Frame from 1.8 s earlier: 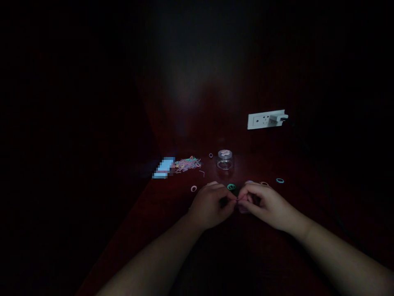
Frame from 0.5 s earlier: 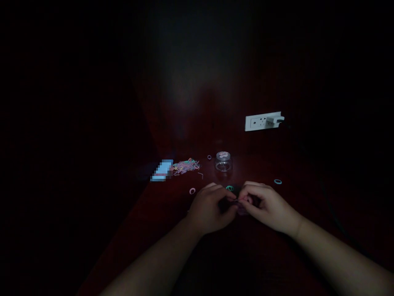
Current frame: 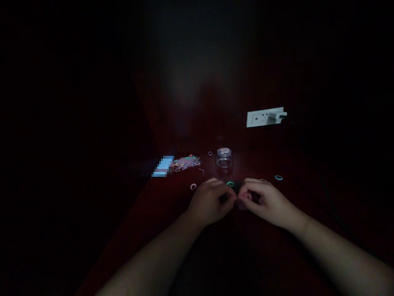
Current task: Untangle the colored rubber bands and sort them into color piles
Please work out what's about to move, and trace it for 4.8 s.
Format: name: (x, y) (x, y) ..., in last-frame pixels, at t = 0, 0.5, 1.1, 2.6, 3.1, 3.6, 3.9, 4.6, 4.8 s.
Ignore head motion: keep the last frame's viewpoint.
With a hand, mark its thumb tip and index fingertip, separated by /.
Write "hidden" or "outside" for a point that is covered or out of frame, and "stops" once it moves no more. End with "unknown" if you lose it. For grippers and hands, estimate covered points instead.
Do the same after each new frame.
purple rubber band: (202, 170) (202, 170) (202, 170) (202, 170) (202, 171) (211, 176) (218, 179) (241, 190) (238, 191)
left hand: (234, 197)/(234, 199) (230, 197)/(230, 198) (231, 200)/(231, 200) (194, 171)/(197, 170) (201, 175)/(205, 173) (201, 178)/(205, 176) (200, 178)/(205, 177) (232, 199)/(242, 196) (233, 197)/(236, 191)
right hand: (241, 197)/(243, 202) (241, 196)/(244, 201) (243, 197)/(245, 202) (250, 195)/(246, 197) (249, 192)/(245, 195) (248, 192)/(247, 196) (248, 192)/(246, 197) (244, 191)/(245, 196) (243, 192)/(245, 196)

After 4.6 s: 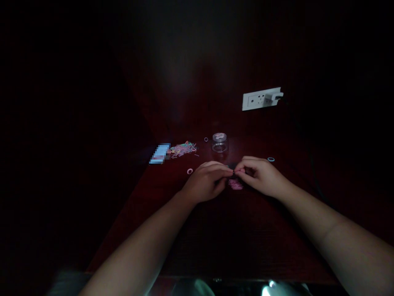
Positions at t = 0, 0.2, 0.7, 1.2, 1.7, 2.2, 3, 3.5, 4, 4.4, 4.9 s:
purple rubber band: (234, 171) (231, 172) (231, 174) (231, 174) (231, 176) (230, 178) (230, 178) (231, 178) (231, 178) (236, 173) (265, 170)
left hand: (225, 179)/(235, 176) (227, 178)/(229, 173) (226, 175)/(227, 176) (226, 174)/(226, 176) (226, 178)/(226, 178) (227, 178)/(226, 178) (224, 178)/(224, 179) (228, 181)/(227, 179) (226, 180)/(226, 181) stops
right hand: (237, 172)/(238, 176) (236, 172)/(238, 177) (236, 174)/(236, 177) (237, 174)/(237, 177) (236, 176)/(237, 180) (234, 180)/(236, 182) (234, 182)/(236, 181) (233, 180)/(236, 183) (234, 179)/(238, 182) (241, 173)/(245, 176) (269, 170)/(269, 172)

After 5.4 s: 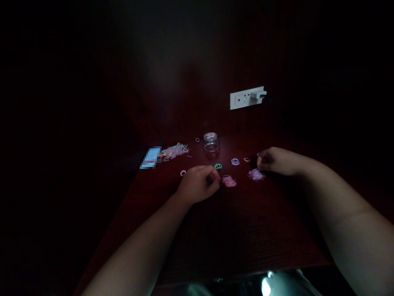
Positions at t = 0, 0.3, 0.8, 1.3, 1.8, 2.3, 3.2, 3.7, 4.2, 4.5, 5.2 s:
purple rubber band: hidden hidden hidden hidden hidden hidden hidden (208, 158) (226, 173) (225, 174) (223, 177)
left hand: (217, 179)/(217, 181) (217, 180)/(217, 181) (191, 160)/(193, 160) (190, 161)/(194, 157) (185, 162)/(188, 150) (188, 167)/(194, 162) (189, 166)/(193, 168) (201, 167)/(207, 160) (219, 180)/(228, 174) (220, 179)/(226, 175) (221, 178)/(221, 179)
right hand: (260, 168)/(259, 170) (260, 169)/(259, 170) (259, 156)/(257, 158) (253, 155)/(252, 158) (253, 155)/(252, 158) (251, 156)/(251, 159) (250, 157)/(250, 160) (244, 160)/(243, 163) (226, 175)/(229, 178) (225, 173)/(230, 179) (224, 176)/(226, 182)

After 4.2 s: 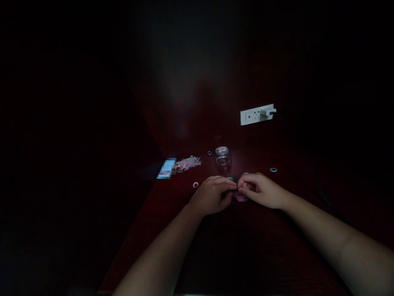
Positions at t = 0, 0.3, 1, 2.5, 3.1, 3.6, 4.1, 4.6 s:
left hand: (232, 194)/(239, 189) (232, 193)/(238, 189) (233, 193)/(233, 193) (234, 193)/(232, 194) (232, 194)/(231, 193) stops

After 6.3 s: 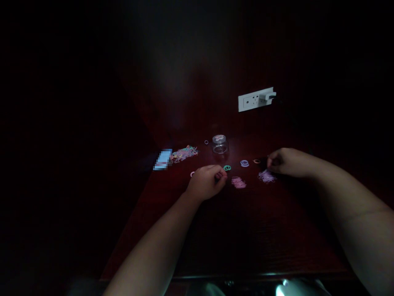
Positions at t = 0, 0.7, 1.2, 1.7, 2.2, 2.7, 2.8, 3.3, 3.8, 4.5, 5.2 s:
small tangle of purple rubber bands: hidden hidden hidden hidden hidden hidden hidden (189, 162) (194, 161) stops
left hand: (225, 177)/(225, 179) (209, 166)/(211, 167) (179, 162)/(180, 157) (178, 165)/(178, 157) (176, 165)/(175, 155) (180, 165)/(181, 157) (181, 164)/(182, 156) (186, 163)/(189, 162) (190, 160)/(191, 159) (196, 162)/(195, 163) (200, 158)/(201, 159)
right hand: (271, 169)/(269, 171) (270, 149)/(267, 154) (262, 151)/(264, 159) (258, 152)/(259, 161) (257, 152)/(258, 161) (255, 153)/(257, 162) (255, 154)/(257, 163) (254, 154)/(257, 163) (253, 155)/(257, 163) (253, 155)/(256, 163) (250, 160)/(257, 166)

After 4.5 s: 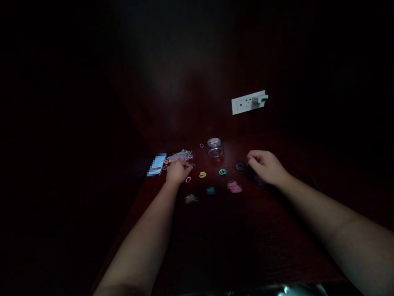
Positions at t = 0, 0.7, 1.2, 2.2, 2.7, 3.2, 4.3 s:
pink rubber band: hidden (198, 161) (228, 180) (229, 182) stops
left hand: (192, 166)/(190, 167) (195, 163)/(196, 163) (225, 180)/(225, 182) (225, 182)/(226, 181) (225, 182)/(226, 182) (224, 182)/(226, 181) (227, 186)/(229, 187)
right hand: (247, 159)/(251, 167) (244, 164)/(251, 170) (227, 187)/(231, 184) (229, 188)/(234, 185) (231, 182)/(234, 182) (230, 185)/(234, 184) (230, 184)/(238, 184)

